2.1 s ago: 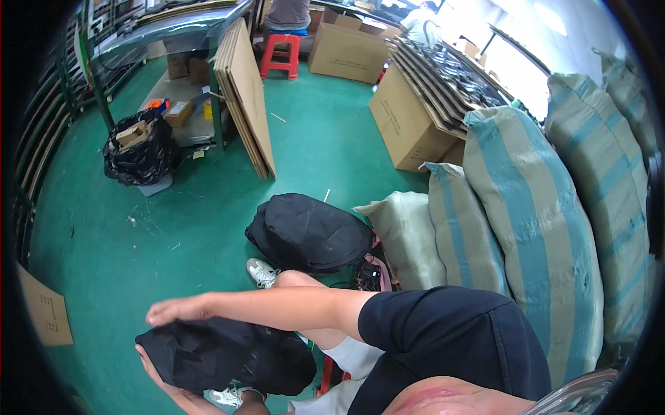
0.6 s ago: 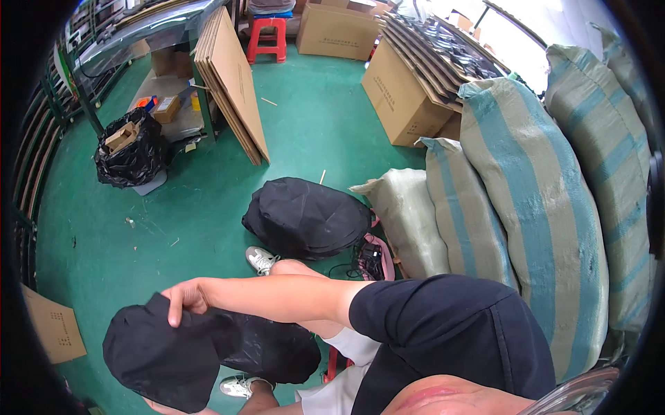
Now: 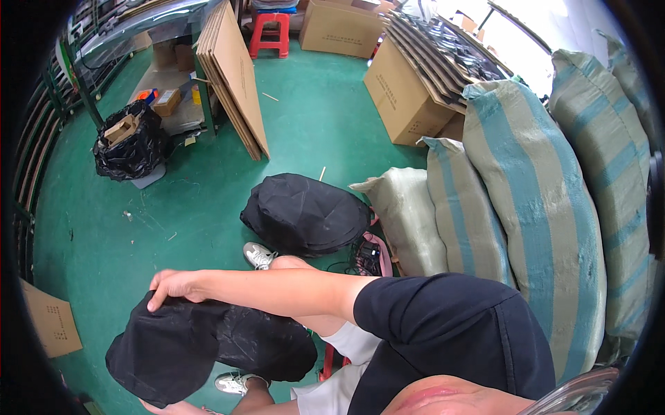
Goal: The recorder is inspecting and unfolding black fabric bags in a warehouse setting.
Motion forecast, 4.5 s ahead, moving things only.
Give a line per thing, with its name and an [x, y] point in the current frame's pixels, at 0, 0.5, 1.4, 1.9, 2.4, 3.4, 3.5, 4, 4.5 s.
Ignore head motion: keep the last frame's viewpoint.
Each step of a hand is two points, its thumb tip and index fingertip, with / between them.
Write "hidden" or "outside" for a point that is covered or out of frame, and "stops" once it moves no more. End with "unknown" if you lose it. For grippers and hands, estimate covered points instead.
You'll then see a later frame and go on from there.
black fabric bag: [163, 349] [150, 335] [159, 325] [165, 320] [154, 336] [157, 324] [162, 320] [142, 297] [206, 315]
left hand: [144, 385]/[130, 373] [130, 381]/[119, 367] [130, 351]/[133, 338] [131, 346]/[139, 331] [125, 353]/[128, 339] [124, 363]/[122, 343] [124, 361]/[123, 341] [113, 340]/[112, 322] [177, 338]/[182, 335]
right hand: [156, 303]/[152, 295] [161, 315]/[147, 294] [159, 299]/[143, 273] [153, 279]/[142, 252] [160, 271]/[170, 275] [151, 265]/[151, 269] [154, 254]/[153, 260] [137, 254]/[131, 253] [209, 283]/[212, 285]

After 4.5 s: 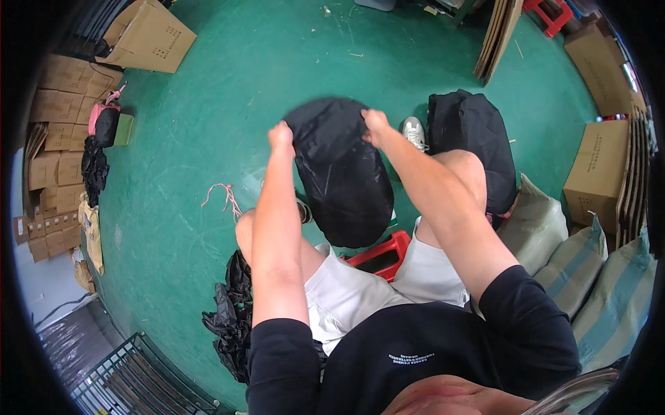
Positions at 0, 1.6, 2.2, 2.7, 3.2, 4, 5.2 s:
black fabric bag: [328, 130] [341, 180] [346, 187] stops
black fabric bag: hidden hidden [302, 303] [302, 303] [301, 296] [293, 298] [295, 135]
left hand: [288, 120]/[294, 123] [357, 237]/[353, 242] [283, 301]/[283, 302] [325, 304]/[330, 303] [311, 306]/[316, 303] [292, 294]/[293, 291] [247, 104]/[248, 113]
right hand: [366, 111]/[364, 115] [444, 119]/[451, 118] [468, 155]/[476, 167] [473, 135]/[482, 146] unknown

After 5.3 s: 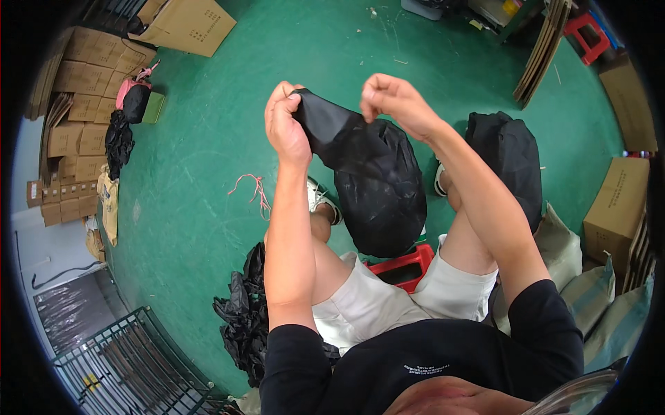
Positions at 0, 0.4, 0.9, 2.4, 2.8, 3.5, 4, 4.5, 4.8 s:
black fabric bag: [338, 133] [350, 129] [361, 150] [349, 83] [350, 111] [376, 90] [348, 143] [352, 133] [359, 148]
left hand: [296, 99]/[297, 109] [333, 108]/[326, 116] [335, 111]/[322, 122] [279, 101]/[272, 121] [306, 86]/[283, 95] [344, 98]/[343, 83] [300, 102]/[331, 88] [270, 117]/[299, 97] [269, 108]/[299, 103]
right hand: [366, 100]/[366, 103] [372, 135]/[350, 108] [373, 147]/[365, 140] [437, 76]/[450, 80] [380, 97]/[379, 106] [395, 77]/[362, 89] [405, 69]/[375, 77] [398, 76]/[367, 98] [431, 126]/[384, 119]

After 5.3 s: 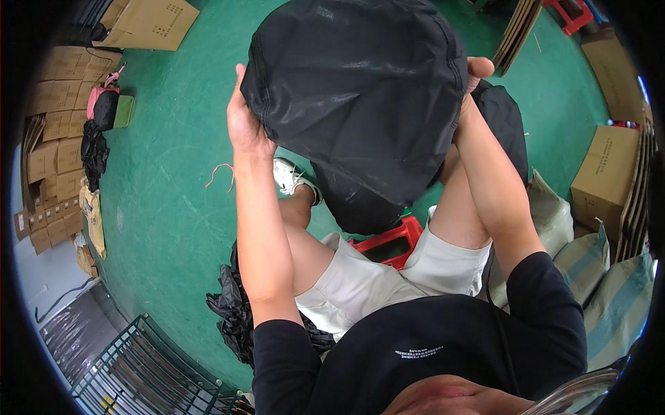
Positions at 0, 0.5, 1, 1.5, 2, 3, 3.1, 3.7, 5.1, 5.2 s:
black fabric bag: [355, 93] [356, 57] [349, 75] [338, 73] [335, 80] [351, 150] [353, 154] [352, 160] [357, 164] [357, 164]
left hand: [238, 72]/[271, 55] [251, 79]/[284, 52] [259, 66]/[272, 54] [277, 64]/[287, 55] [260, 72]/[284, 66] [320, 173]/[317, 176] [321, 175]/[318, 179] [330, 198]/[326, 203] [379, 220]/[379, 212] [379, 221]/[379, 212]
right hand: [469, 69]/[416, 42] [440, 27]/[412, 17] [417, 27]/[391, 27] [389, 39]/[382, 36] [374, 47]/[367, 45] [394, 154]/[398, 158] [395, 158]/[400, 162] [397, 177]/[400, 175] [440, 112]/[442, 114] [440, 112]/[441, 114]

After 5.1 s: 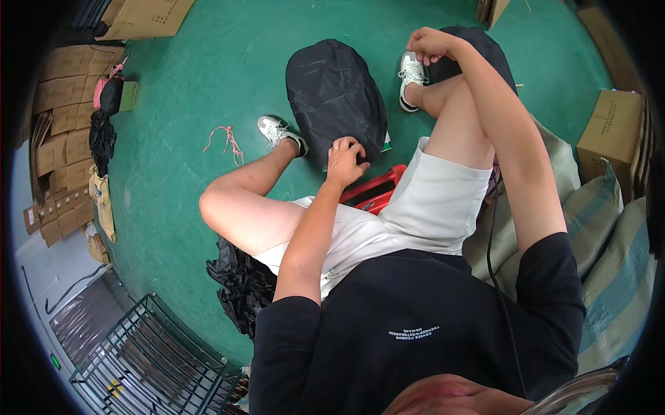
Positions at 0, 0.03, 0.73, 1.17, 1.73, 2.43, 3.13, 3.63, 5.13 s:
black fabric bag: hidden hidden hidden hidden hidden [276, 259] [272, 250] [213, 250] outside
left hand: [361, 162]/[359, 152] [361, 163]/[360, 153] [307, 161]/[304, 157] [259, 160]/[281, 161] [214, 239]/[214, 232] [291, 263]/[281, 269] [269, 239]/[262, 238] [190, 254]/[186, 248] [322, 18]/[315, 15]
right hand: [407, 47]/[410, 50] [407, 47]/[410, 50] [402, 44]/[405, 47] [402, 45]/[407, 48] [426, 38]/[429, 41] [480, 46]/[484, 58] [498, 54]/[500, 62] [430, 53]/[434, 54] outside

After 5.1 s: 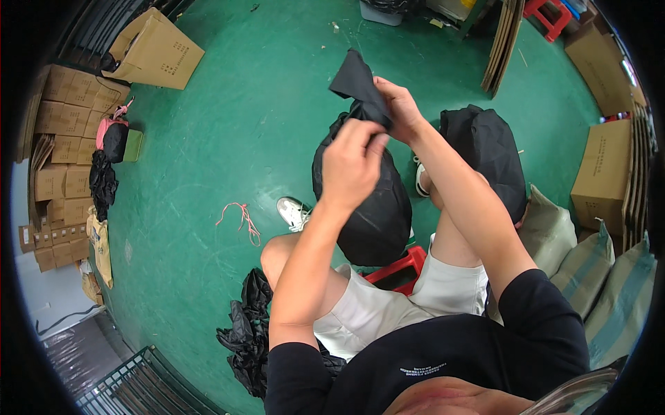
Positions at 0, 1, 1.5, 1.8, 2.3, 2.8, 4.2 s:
black fabric bag: [361, 91] [311, 156] [317, 137] [328, 123] [345, 127] [351, 178] [361, 169]
left hand: [384, 137]/[378, 133] [258, 124]/[289, 108] [236, 126]/[248, 104] [248, 114]/[263, 102] [269, 107]/[265, 98] [347, 157]/[340, 135] [365, 157]/[361, 157]
right hand: [372, 85]/[371, 86] [362, 161]/[329, 138] [387, 154]/[337, 142] [372, 113]/[348, 107] [369, 138]/[349, 122] [365, 162]/[344, 158] [375, 162]/[367, 154]

